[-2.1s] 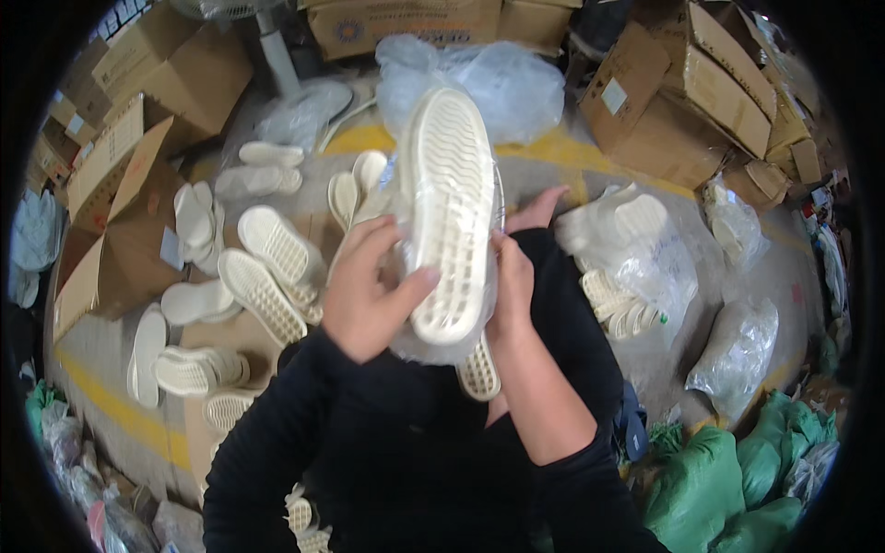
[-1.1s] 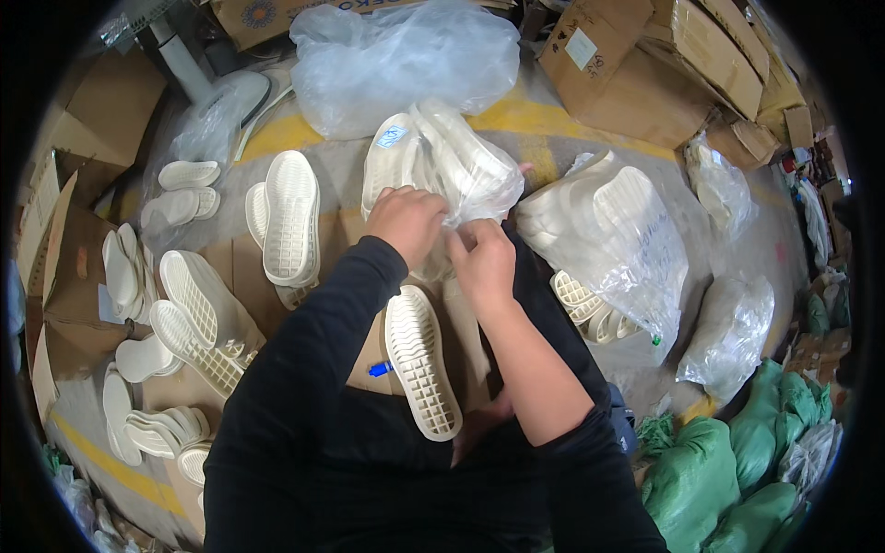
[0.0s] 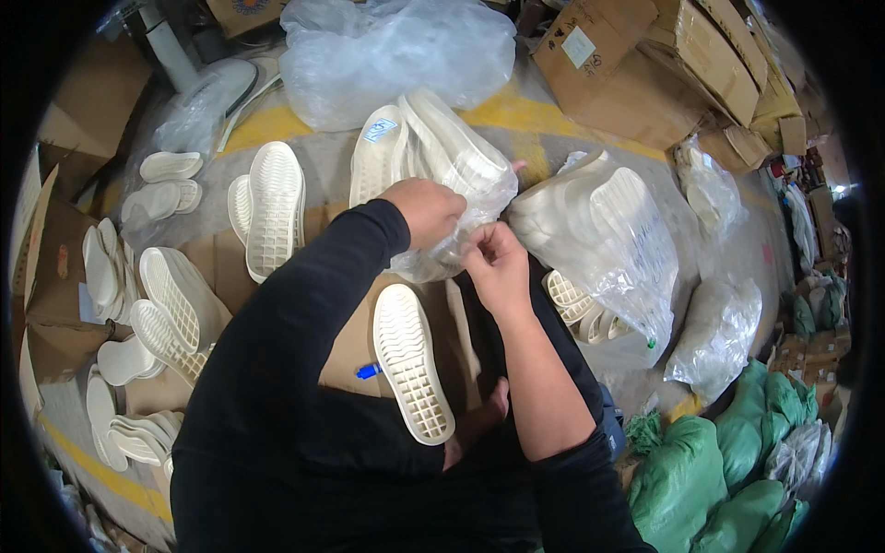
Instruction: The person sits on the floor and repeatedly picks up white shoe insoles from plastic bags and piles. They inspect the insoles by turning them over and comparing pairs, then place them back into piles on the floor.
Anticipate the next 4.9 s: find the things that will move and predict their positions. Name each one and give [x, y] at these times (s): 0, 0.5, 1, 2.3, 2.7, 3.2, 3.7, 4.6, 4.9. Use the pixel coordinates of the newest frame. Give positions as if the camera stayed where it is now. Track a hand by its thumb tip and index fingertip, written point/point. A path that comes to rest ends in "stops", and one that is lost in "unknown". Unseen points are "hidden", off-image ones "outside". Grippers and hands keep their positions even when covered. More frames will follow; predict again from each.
clear plastic bag of white soles: [449, 173] [449, 166] [449, 166] [444, 173] [434, 192] [464, 200] [448, 195] [440, 200] [440, 200]
white shoe sole: [412, 364] [412, 364] [412, 364] [412, 364] [412, 364] [412, 364] [412, 364] [435, 413] [408, 419]
white shoe sole: hidden hidden hidden hidden hidden hidden [524, 281] [373, 378] [301, 394]
left hand: [447, 222]/[444, 217] [445, 220]/[442, 217] [444, 218]/[443, 214] [434, 228]/[440, 198] [386, 150]/[385, 145] [455, 160]/[461, 149] [380, 229]/[382, 232] [378, 447]/[380, 409] [316, 462]/[316, 415]
right hand: [460, 248]/[467, 247] [454, 245]/[465, 240] [454, 246]/[466, 246] [472, 237]/[474, 225] [520, 218]/[525, 207] [507, 174]/[512, 171] [532, 359]/[560, 338] [439, 430]/[467, 398] [408, 460]/[453, 400]

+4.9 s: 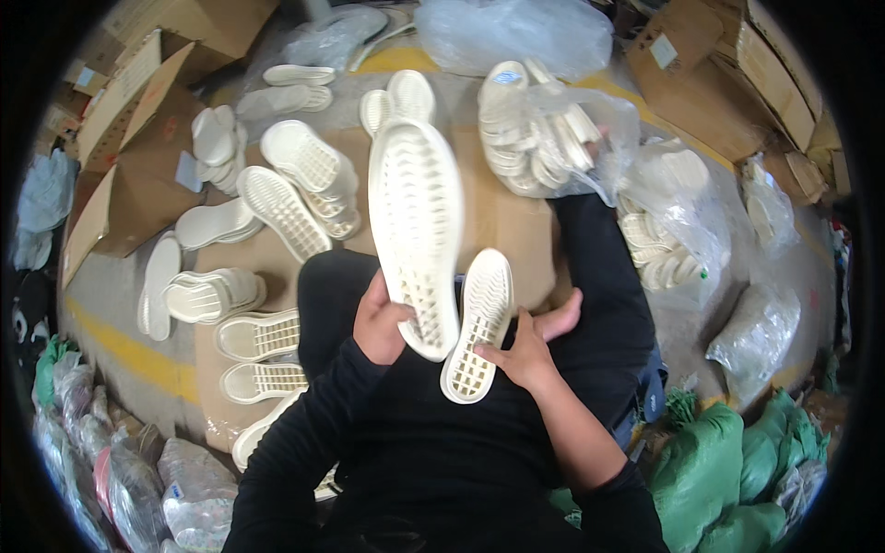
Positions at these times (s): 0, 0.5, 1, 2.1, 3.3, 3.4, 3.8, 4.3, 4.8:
white shoe sole: [478, 326] [503, 306] [410, 283] [200, 396] hidden hidden hidden hidden [221, 368]
white shoe sole: [416, 238] [295, 221] [337, 343] [190, 388] hidden hidden hidden hidden [219, 365]
left hand: [406, 307]/[422, 262] [334, 254]/[378, 225] [430, 275]/[453, 261] [193, 394]/[192, 395] [212, 323]/[197, 306] [255, 293]/[246, 274] [367, 272]/[358, 257] [377, 263]/[363, 254] [379, 264]/[365, 256]
right hand: [479, 348]/[528, 307] [522, 323]/[527, 302] [531, 288]/[507, 262] [516, 306]/[513, 297] [483, 314]/[485, 308] [485, 312]/[486, 304] [489, 302]/[490, 294] stops

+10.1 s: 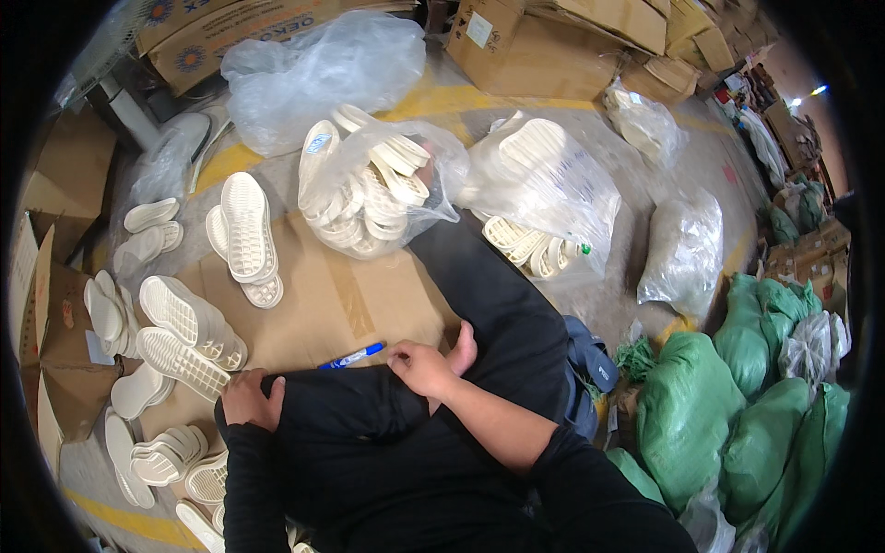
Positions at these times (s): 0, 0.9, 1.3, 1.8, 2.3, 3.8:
left hand: [278, 382]/[264, 378] [276, 381]/[263, 373] [272, 380]/[260, 375] [272, 382]/[260, 380] [475, 305]/[483, 295] [577, 243]/[563, 207]
right hand: [387, 358]/[393, 346] [329, 177]/[338, 185] [568, 218]/[576, 208] [546, 250]/[576, 241] [532, 299]/[540, 296] [596, 291]/[599, 279]

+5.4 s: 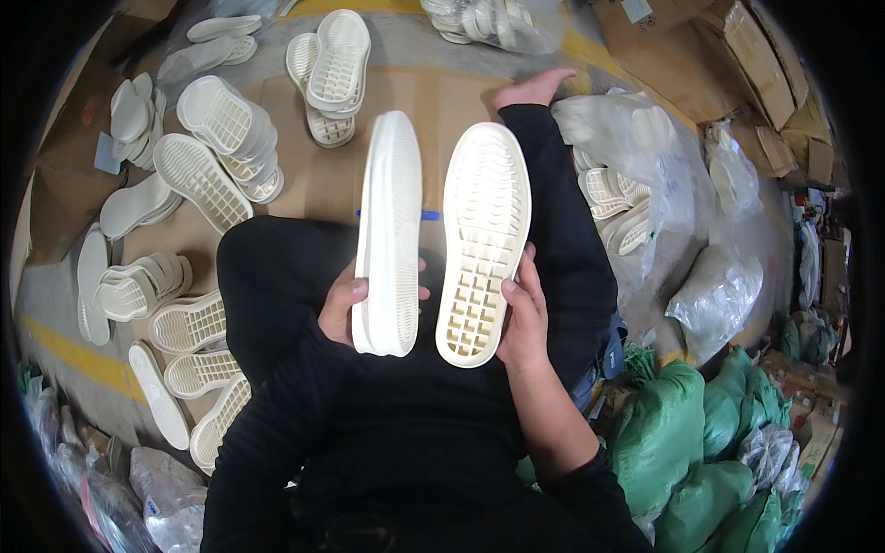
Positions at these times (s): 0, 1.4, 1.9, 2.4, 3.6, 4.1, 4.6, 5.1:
white shoe sole: [484, 245] [484, 235] [490, 201] [557, 181] [607, 207] [636, 230] [646, 237] [638, 236]
stacked pair of white shoe soles: [389, 235] [454, 290] stops
white shoe sole: [124, 293] [124, 293] [116, 294] [366, 151] [429, 183] [441, 209] [444, 214] [444, 217]
left hand: [363, 285]/[403, 248] [148, 291]/[148, 303] [158, 317]/[142, 311] [355, 246]/[347, 188] [412, 200]/[422, 180] [424, 230]/[431, 205] [422, 235]/[428, 208] [421, 238]/[426, 210]
right hand: [502, 282]/[499, 240] [509, 236]/[519, 252] [526, 211]/[520, 197] [593, 203]/[575, 181] [588, 196]/[532, 184] [634, 206]/[567, 154] [657, 214]/[584, 146] [650, 212]/[576, 150]

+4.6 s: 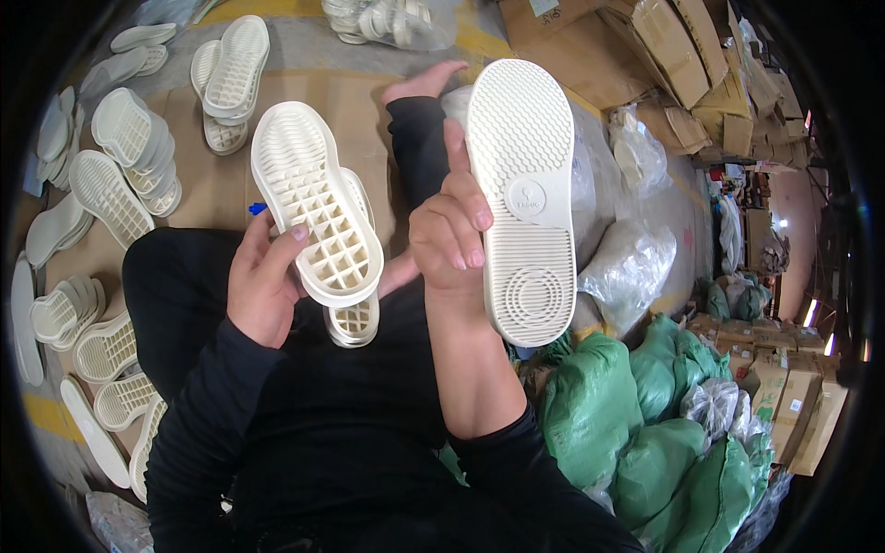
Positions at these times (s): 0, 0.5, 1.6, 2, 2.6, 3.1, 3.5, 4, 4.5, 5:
white shoe sole: [523, 202] [516, 203] [683, 79] [714, 97] [716, 95] [677, 78] [392, 8] [289, 126] [231, 146] [192, 88]
white shoe sole: [317, 203] [318, 207] [278, 201] [290, 200] [291, 203] [289, 202] [197, 135] [203, 131] [152, 139] [69, 111]
left hand: [298, 226]/[307, 202] [297, 229]/[305, 204] [273, 287]/[269, 220] [281, 286]/[278, 218] [280, 293]/[282, 220] [280, 289]/[278, 220] [224, 252]/[201, 166] [206, 206]/[204, 153] [217, 199]/[203, 164] [198, 167]/[138, 140]

